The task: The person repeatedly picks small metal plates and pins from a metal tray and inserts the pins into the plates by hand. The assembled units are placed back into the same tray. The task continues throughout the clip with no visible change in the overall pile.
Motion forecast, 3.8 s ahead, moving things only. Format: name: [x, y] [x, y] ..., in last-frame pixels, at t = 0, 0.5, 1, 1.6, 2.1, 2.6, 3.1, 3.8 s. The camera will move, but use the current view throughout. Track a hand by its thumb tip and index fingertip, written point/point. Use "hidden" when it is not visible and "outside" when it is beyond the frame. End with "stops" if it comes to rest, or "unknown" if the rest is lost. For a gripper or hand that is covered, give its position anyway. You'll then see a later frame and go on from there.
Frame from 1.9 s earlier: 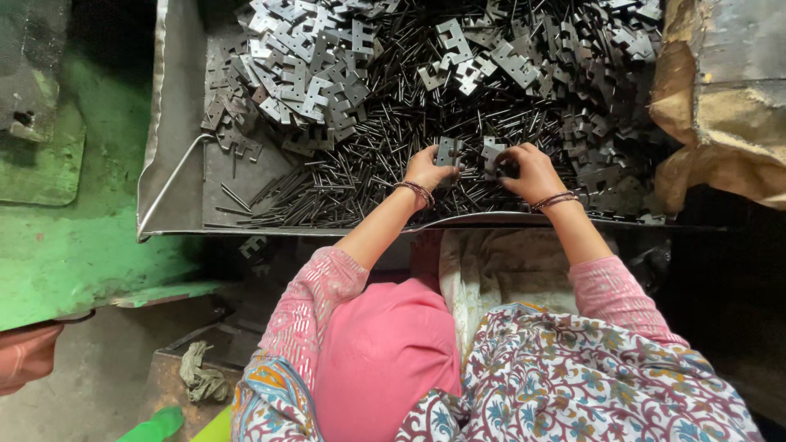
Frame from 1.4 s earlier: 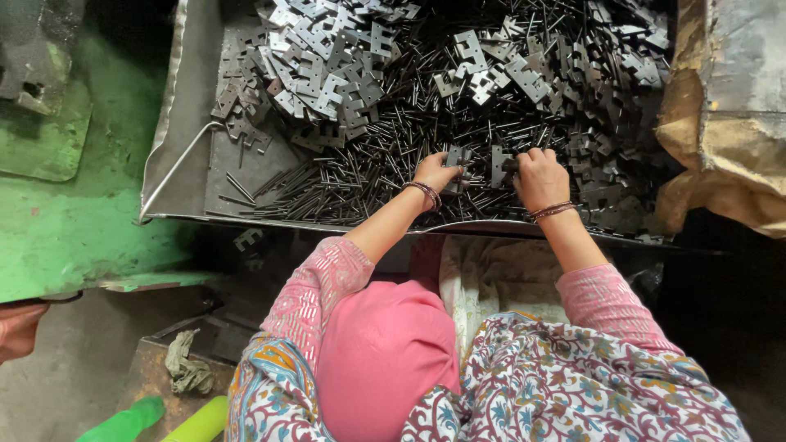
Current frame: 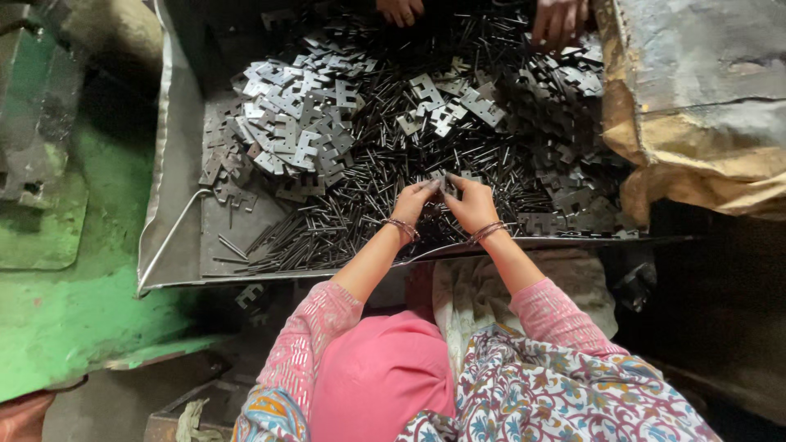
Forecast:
notched metal hinge plate: hidden hidden hidden hidden [419, 203] [419, 215] [455, 204] [416, 190]
left hand: [436, 181]/[444, 185] [436, 182]/[449, 187] [394, 182]/[393, 175] [324, 173]/[320, 154] [419, 209]/[414, 190] [402, 207]/[418, 202] [444, 206]/[443, 206] [426, 194]/[422, 177]

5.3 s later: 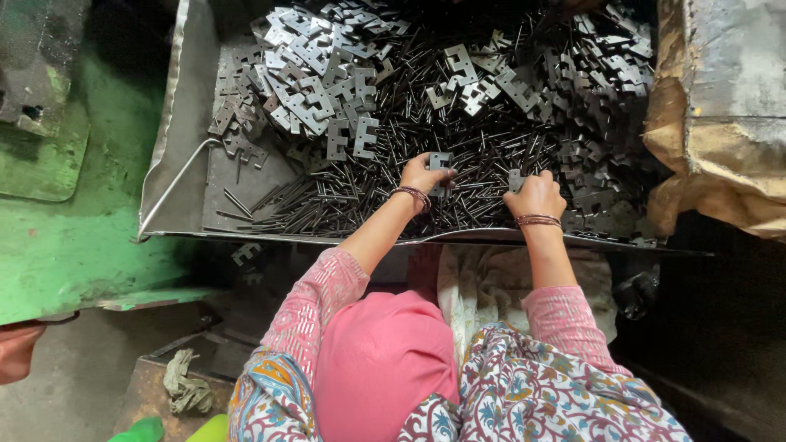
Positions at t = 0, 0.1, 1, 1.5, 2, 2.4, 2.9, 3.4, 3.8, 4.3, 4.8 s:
notched metal hinge plate: [516, 180] [512, 172] [463, 170] hidden hidden hidden hidden hidden hidden hidden hidden
notched metal hinge plate: [365, 136] [365, 136] [365, 136] [365, 136] [368, 131] [390, 136] [418, 142] [448, 148] [439, 166] stops
notched metal hinge plate: hidden hidden hidden hidden hidden hidden hidden hidden [560, 153] [549, 164] [451, 173]
left hand: [451, 170]/[447, 161] [448, 163]/[448, 159] [456, 165]/[460, 161] [439, 185]/[431, 176] [357, 134]/[365, 120] [382, 133]/[391, 128] [436, 173]/[437, 172] [445, 156]/[439, 152] [443, 167]/[441, 162] [450, 173]/[445, 159] [435, 149]/[448, 154]
right hand: [510, 193]/[528, 187] [501, 186]/[517, 183] [456, 184]/[465, 154] unknown

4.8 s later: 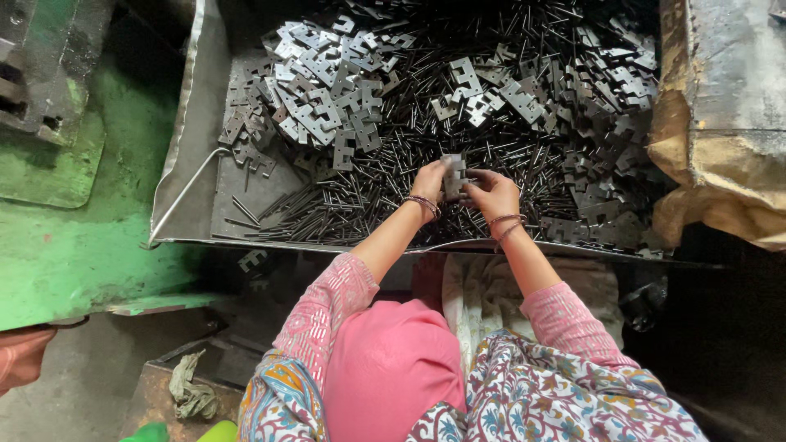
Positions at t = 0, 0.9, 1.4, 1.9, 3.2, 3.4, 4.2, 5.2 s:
notched metal hinge plate: [344, 151] [344, 151] [344, 151] hidden [453, 181] hidden hidden [442, 179]
left hand: [445, 159]/[458, 163] [458, 164]/[462, 171] [466, 165]/[474, 167] [350, 150]/[355, 136] [440, 190]/[436, 180] [447, 175]/[446, 174] [467, 201]/[471, 198] [450, 178]/[446, 162]

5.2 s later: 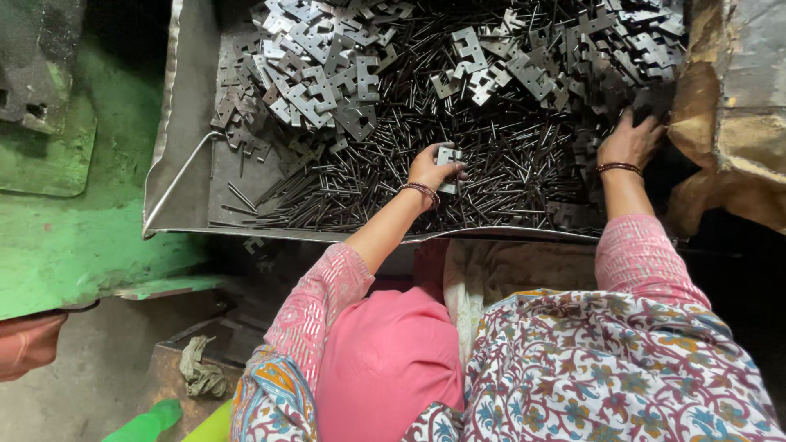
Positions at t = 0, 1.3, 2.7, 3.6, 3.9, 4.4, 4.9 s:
notched metal hinge plate: [646, 104] [466, 166] hidden hidden hidden hidden hidden
notched metal hinge plate: hidden hidden hidden hidden hidden [468, 175] [452, 154]
left hand: [458, 166]/[454, 148] [445, 143]/[457, 138] [396, 143]/[388, 139] [429, 153]/[447, 126] [446, 174]/[468, 153] [451, 184]/[457, 172] [448, 162]/[451, 151]
right hand: [619, 132]/[629, 111] [462, 165]/[470, 143] unknown

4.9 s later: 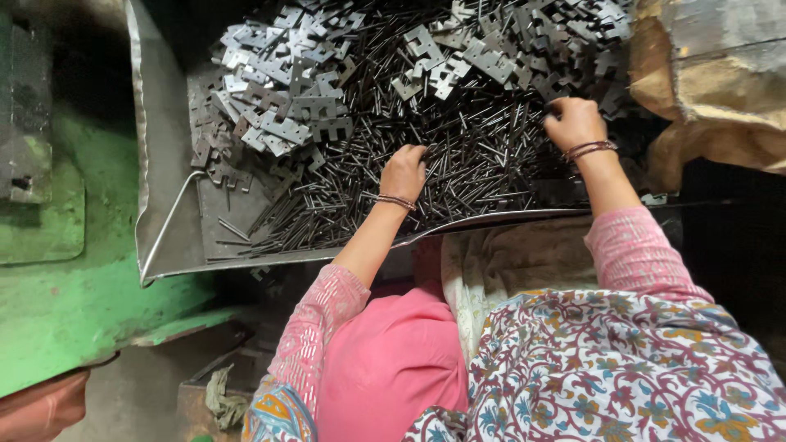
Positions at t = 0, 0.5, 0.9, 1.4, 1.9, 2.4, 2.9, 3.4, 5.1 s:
notched metal hinge plate: hidden hidden [510, 114] [441, 161] [448, 156] hidden hidden hidden hidden
notched metal hinge plate: hidden hidden hidden hidden hidden [553, 90] [484, 144] [434, 172] hidden
left hand: [423, 165]/[423, 153] [431, 174]/[429, 170] [430, 179]/[430, 168] [424, 160]/[418, 146] [429, 162]/[429, 150] [428, 163]/[427, 150] [425, 161]/[431, 152] [427, 159]/[437, 157] [379, 139]/[377, 125]
right hand: [549, 118]/[550, 106] [542, 116]/[549, 88] [508, 122]/[505, 111] [451, 157]/[460, 153] [448, 157]/[458, 155] [546, 107]/[558, 98] [505, 150]/[493, 139] [436, 169]/[422, 163] [606, 93]/[606, 71]

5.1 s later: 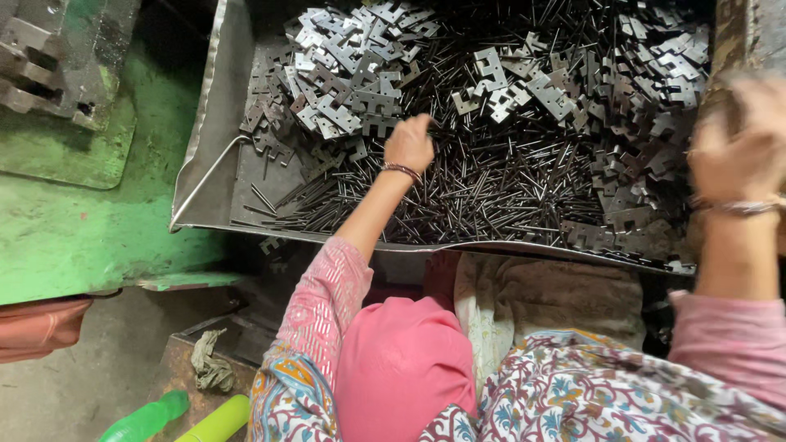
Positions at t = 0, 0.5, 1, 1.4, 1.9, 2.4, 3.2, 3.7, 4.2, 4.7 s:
notched metal hinge plate: hidden hidden hidden hidden [470, 163] [494, 173] [485, 170] [489, 179] stops
notched metal hinge plate: hidden hidden hidden hidden hidden hidden hidden [611, 149] [599, 161] [509, 175]
left hand: [426, 135]/[427, 121] [366, 109]/[352, 101] [465, 159]/[472, 150] [473, 179]/[472, 174] [470, 173]/[465, 166] [499, 182]/[500, 165] [491, 169]/[492, 157] [485, 164]/[490, 161] stops
right hand: [678, 135]/[684, 113] [554, 195]/[559, 179] [551, 195]/[555, 180] [552, 194]/[556, 178] [554, 194]/[557, 180] [543, 192]/[546, 176] [504, 167]/[507, 151] [624, 153]/[622, 143] [599, 178]/[604, 169] [523, 194]/[509, 188]

